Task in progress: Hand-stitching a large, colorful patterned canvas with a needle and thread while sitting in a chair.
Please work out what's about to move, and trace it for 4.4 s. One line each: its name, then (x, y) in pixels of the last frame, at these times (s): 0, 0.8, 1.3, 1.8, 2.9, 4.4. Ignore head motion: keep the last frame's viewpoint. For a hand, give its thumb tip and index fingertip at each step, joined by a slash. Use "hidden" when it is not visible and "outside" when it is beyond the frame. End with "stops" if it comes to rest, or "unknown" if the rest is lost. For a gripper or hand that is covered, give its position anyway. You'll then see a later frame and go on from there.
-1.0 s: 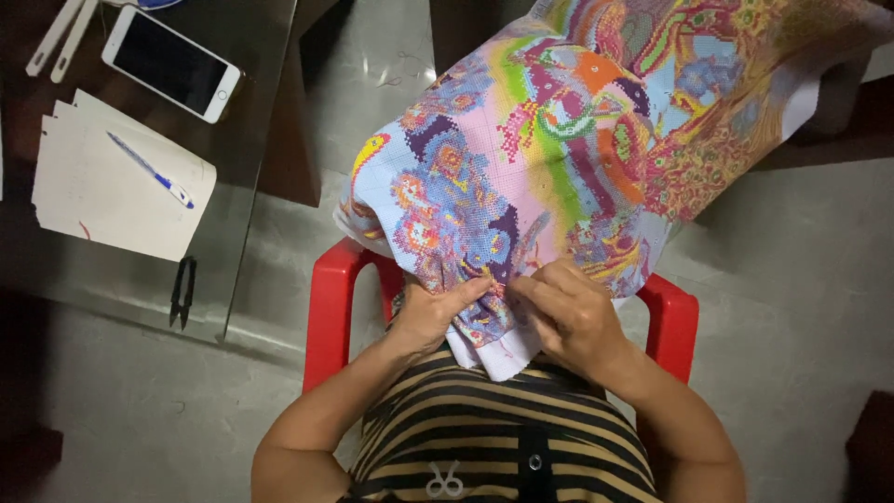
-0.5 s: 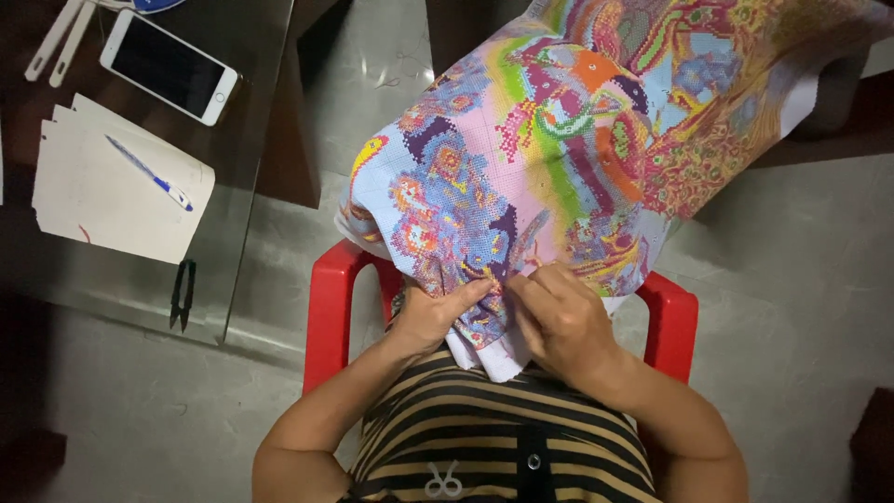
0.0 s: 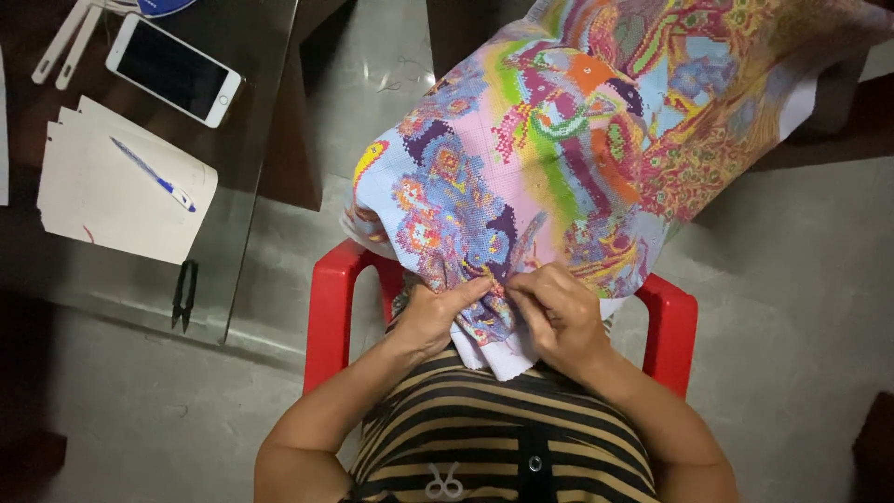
sewing needle with thread: (504, 286) (506, 288) (495, 284) (509, 268) (509, 288) (499, 281)
right hand: (511, 290)/(506, 289) (516, 286)/(509, 286) (497, 294)/(497, 286) (518, 259)/(512, 259) (525, 295)/(515, 290) (508, 285)/(501, 279)

